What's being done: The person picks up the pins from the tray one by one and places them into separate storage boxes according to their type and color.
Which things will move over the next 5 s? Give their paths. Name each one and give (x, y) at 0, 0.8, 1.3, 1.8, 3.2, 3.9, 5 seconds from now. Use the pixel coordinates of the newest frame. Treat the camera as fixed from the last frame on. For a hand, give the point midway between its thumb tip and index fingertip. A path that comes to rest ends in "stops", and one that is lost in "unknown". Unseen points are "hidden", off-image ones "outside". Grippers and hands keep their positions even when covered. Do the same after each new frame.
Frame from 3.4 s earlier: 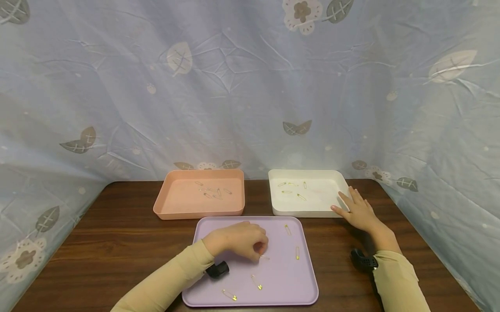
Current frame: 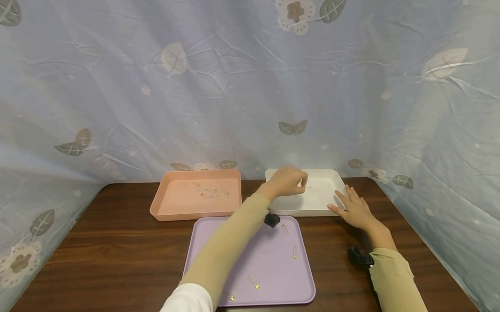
left hand: (301, 186) (309, 184) (304, 182) (296, 185) (283, 222) (282, 227) (275, 225)

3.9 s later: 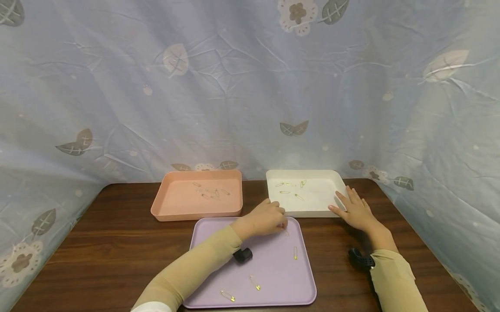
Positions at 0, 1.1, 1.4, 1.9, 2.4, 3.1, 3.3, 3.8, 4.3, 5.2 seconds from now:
gold safety pin: (286, 231) (282, 230) (283, 231) (283, 232) (285, 229) (293, 209) (298, 201) (308, 190) (317, 182) (314, 184)
left hand: (282, 228) (276, 226) (277, 228) (276, 230) (279, 226) (287, 206) (291, 200) (302, 188) (311, 181) (312, 180)

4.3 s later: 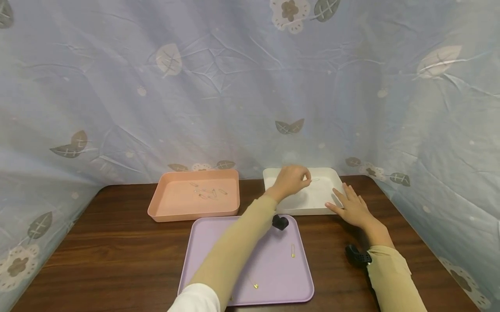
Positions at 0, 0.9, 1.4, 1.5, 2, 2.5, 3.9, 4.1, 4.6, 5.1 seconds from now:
left hand: (307, 179) (308, 178) (303, 179) (303, 180) (292, 188) (279, 204) (240, 256) (235, 265) (224, 280) (219, 292)

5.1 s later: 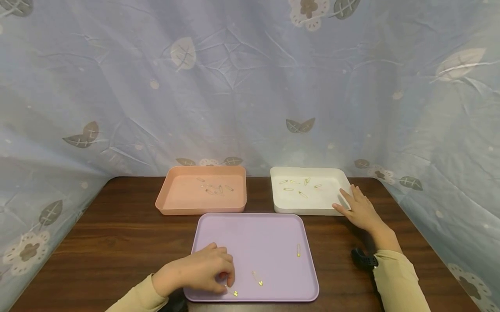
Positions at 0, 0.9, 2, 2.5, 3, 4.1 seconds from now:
gold safety pin: (231, 291) (232, 285) (245, 247) (256, 230) (274, 208) (298, 182)
left hand: (225, 288) (223, 283) (240, 245) (251, 228) (267, 204) (294, 180)

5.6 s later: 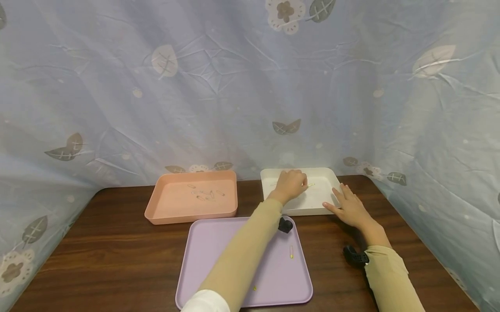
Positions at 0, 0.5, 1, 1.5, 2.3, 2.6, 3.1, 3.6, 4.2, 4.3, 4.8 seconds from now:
left hand: (304, 185) (303, 187) (299, 189) (295, 201) (280, 218) (269, 229) (257, 238) (250, 252) (247, 272) (246, 273) (246, 276)

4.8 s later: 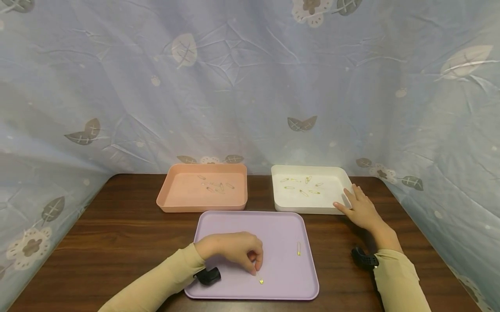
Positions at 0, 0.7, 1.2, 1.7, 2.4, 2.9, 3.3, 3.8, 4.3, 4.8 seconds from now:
gold safety pin: (259, 276) (261, 276) (267, 265) (277, 249) (293, 220) (305, 205) (313, 196) (325, 188) (327, 183) (326, 184)
left hand: (254, 270) (254, 269) (261, 258) (269, 245) (286, 218) (299, 203) (308, 193) (319, 186) stops

